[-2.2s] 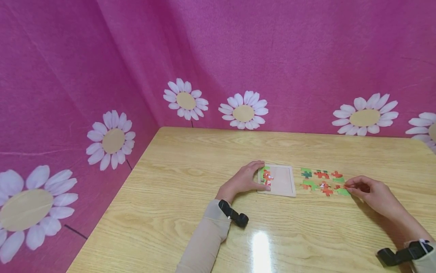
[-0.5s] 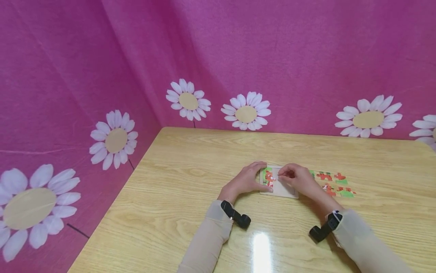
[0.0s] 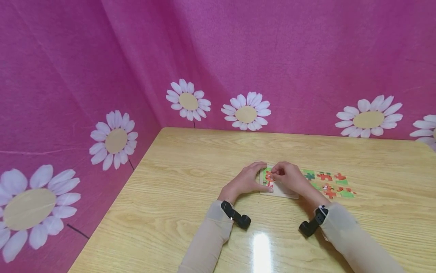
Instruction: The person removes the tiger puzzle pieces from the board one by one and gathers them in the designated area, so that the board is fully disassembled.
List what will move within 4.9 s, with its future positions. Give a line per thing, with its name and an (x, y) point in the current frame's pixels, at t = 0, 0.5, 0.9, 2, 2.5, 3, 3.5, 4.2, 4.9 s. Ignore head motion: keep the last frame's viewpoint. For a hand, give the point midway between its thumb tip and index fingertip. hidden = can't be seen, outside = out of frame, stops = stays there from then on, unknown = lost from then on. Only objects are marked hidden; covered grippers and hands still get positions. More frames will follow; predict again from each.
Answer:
green and orange puzzle piece: (268, 172) (268, 172) (268, 172) (269, 170) (269, 170) (269, 169) (269, 169) (271, 168) (278, 172)
right hand: (272, 172) (272, 172) (272, 172) (272, 169) (271, 168) (272, 168) (272, 168) (274, 166) (282, 170)

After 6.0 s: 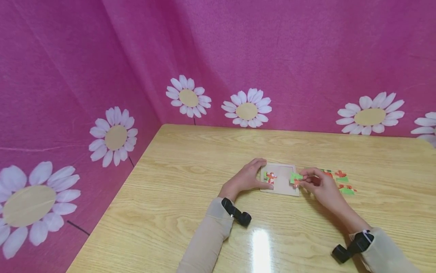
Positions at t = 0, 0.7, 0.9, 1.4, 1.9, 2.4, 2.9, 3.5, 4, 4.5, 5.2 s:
green and orange puzzle piece: (296, 179) (309, 187) (312, 188) (316, 193) (315, 195) (315, 196) (315, 196) (313, 198) (312, 199) (312, 199) hidden
right hand: (299, 176) (312, 184) (314, 186) (319, 190) (318, 192) (317, 191) (316, 193) (315, 192) (313, 190) (298, 185) (281, 177)

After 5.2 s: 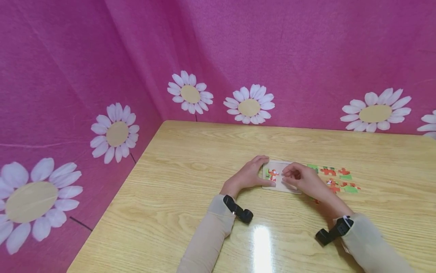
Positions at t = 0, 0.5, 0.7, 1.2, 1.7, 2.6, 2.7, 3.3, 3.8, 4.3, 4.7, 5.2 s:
orange, white and green puzzle piece: (272, 173) (272, 173) (272, 173) (271, 172) (271, 173) (270, 173) (270, 173) (273, 173) (279, 175) (285, 178) (290, 180) (296, 183)
right hand: (283, 175) (276, 170) (274, 170) (275, 170) (275, 170) (275, 169) (275, 170) (278, 171) (283, 172) (289, 175) (294, 177) (300, 179)

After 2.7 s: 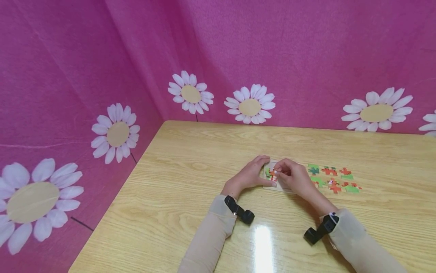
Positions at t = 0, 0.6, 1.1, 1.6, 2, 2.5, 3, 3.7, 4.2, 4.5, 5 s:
orange, white and green puzzle piece: (271, 173) (274, 173) (279, 175) (286, 177) (291, 180) (297, 183) (304, 186) (317, 190) (328, 193) (331, 195) (335, 197)
right hand: (276, 170) (279, 171) (284, 172) (290, 175) (295, 177) (301, 179) (307, 182) (320, 186) (329, 189) (334, 191) (338, 192)

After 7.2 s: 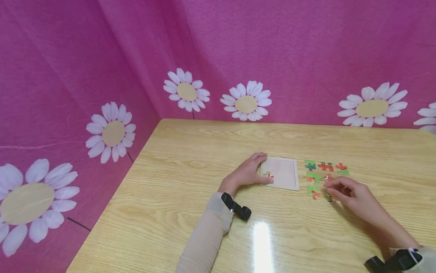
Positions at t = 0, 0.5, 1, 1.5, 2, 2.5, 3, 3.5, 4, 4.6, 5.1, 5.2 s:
green and white corner puzzle piece: (268, 175) (268, 175) (268, 175) (268, 175) (268, 175) (269, 179) (270, 178) (270, 178) (270, 178) (274, 178) (280, 180) (282, 181)
right hand: (323, 186) (302, 181) (290, 178) (277, 175) (272, 173) (271, 173) (273, 173) (273, 173) (273, 172) (276, 172) (283, 173) (285, 173)

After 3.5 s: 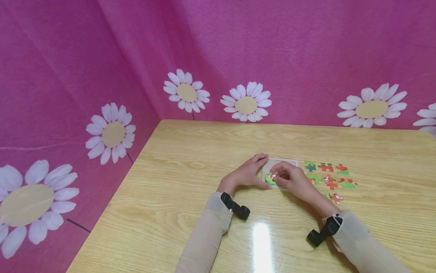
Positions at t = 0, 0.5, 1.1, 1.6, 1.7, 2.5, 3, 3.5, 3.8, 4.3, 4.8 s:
green and white corner puzzle piece: (270, 179) (271, 179) (274, 179) (281, 180) (283, 181) (301, 185) (314, 187) (324, 189) (331, 190) (341, 192) (350, 195)
right hand: (273, 174) (273, 173) (277, 173) (283, 174) (285, 174) (302, 178) (314, 181) (324, 182) (332, 183) (341, 183) (349, 186)

